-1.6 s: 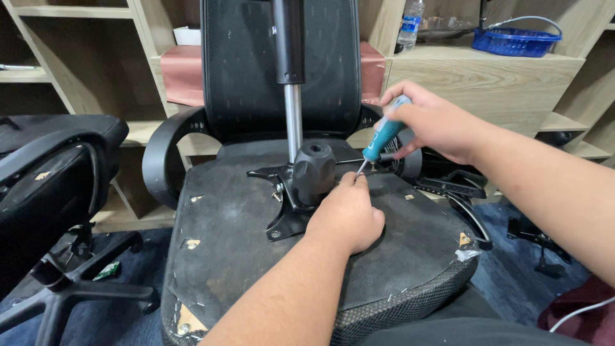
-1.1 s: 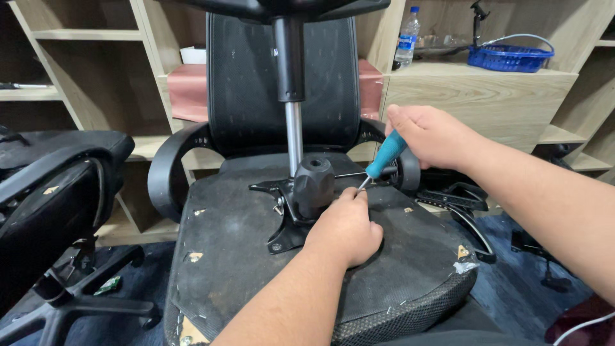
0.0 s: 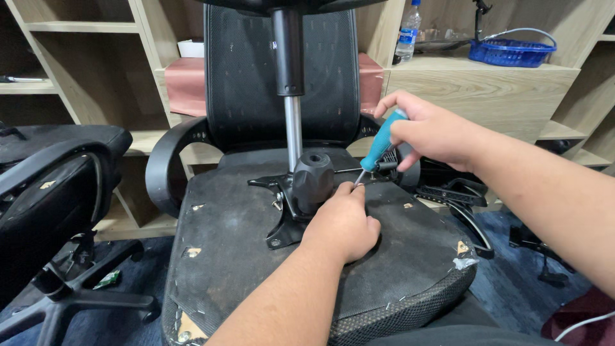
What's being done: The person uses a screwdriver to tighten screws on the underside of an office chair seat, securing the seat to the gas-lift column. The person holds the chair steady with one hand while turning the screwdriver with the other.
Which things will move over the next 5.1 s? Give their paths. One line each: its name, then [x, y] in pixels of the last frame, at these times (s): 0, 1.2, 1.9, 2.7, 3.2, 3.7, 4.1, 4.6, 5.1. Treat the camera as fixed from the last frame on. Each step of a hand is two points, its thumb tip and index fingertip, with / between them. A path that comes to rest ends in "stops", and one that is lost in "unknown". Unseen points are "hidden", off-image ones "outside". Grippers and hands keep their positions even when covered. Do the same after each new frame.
right hand: [390, 132]/[377, 118] [386, 131]/[378, 125] [382, 125]/[372, 122] [381, 131]/[374, 126] [386, 142]/[370, 124] [377, 135]/[373, 123] [383, 138]/[369, 120] [382, 131]/[378, 121] [382, 111]/[378, 127]

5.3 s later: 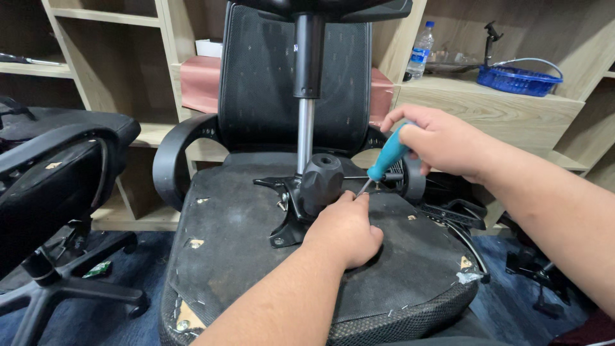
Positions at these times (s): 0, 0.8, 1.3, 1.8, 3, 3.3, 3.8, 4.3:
right hand: [400, 133]/[383, 136] [392, 143]/[378, 133] [400, 153]/[380, 136] [386, 138]/[379, 135] [397, 138]/[391, 134] [394, 139]/[392, 140] [396, 138]/[400, 148] [390, 139]/[389, 141]

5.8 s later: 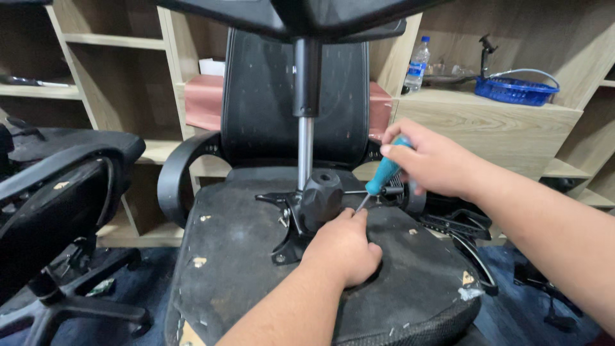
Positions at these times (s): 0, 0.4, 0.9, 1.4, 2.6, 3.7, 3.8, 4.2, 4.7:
left hand: [373, 247]/[361, 212] [373, 247]/[362, 217] [370, 249]/[366, 235] [369, 248]/[367, 238] [374, 250]/[361, 213] stops
right hand: [389, 153]/[386, 148] [396, 161]/[387, 145] [389, 150]/[391, 153] [402, 147]/[402, 156] [397, 153]/[387, 151] [400, 156]/[388, 147] [400, 156]/[386, 147] [388, 151]/[380, 148] [404, 155]/[387, 147]

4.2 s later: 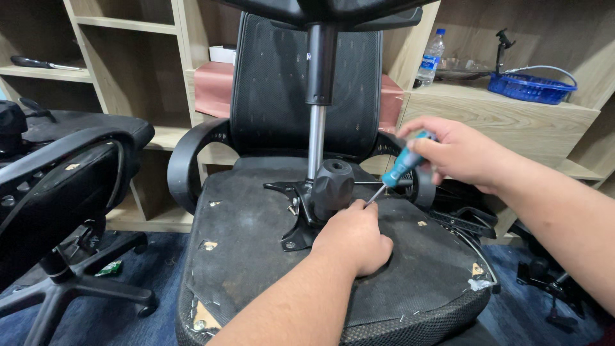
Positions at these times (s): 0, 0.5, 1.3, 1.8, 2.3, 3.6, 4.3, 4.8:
right hand: [402, 143]/[393, 139] [418, 147]/[400, 139] [405, 141]/[402, 150] [409, 149]/[398, 136] [409, 151]/[401, 140] [402, 144]/[405, 144] [408, 145]/[396, 132] [405, 128]/[396, 137]

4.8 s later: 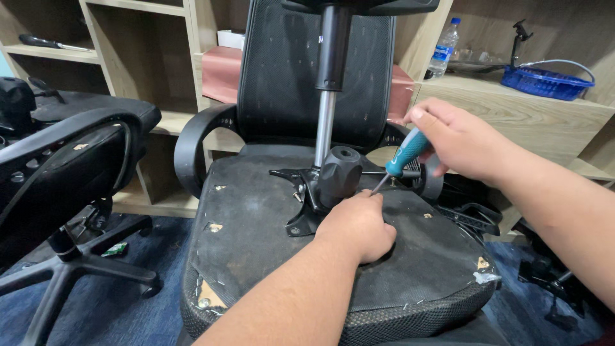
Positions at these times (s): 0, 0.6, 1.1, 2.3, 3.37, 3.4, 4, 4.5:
left hand: [385, 228]/[376, 201] [429, 259]/[423, 253] outside [466, 256]/[441, 262] [396, 224]/[378, 207] [391, 221]/[377, 199] [399, 245]/[380, 206] [393, 239]/[374, 195]
right hand: [417, 115]/[407, 125] [406, 129]/[403, 125] [399, 136]/[400, 125] [404, 142]/[404, 124] [412, 133]/[411, 130] [413, 134]/[407, 125] [415, 141]/[405, 128] [418, 140]/[405, 131]

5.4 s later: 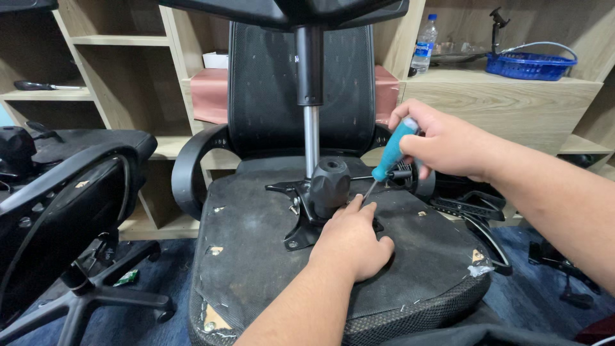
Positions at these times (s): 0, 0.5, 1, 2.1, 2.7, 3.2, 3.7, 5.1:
right hand: [400, 143]/[389, 130] [397, 147]/[385, 136] [397, 143]/[388, 134] [395, 134]/[399, 142] [403, 145]/[383, 128] [390, 151]/[377, 129] [400, 146]/[387, 137] [390, 143]/[390, 137]

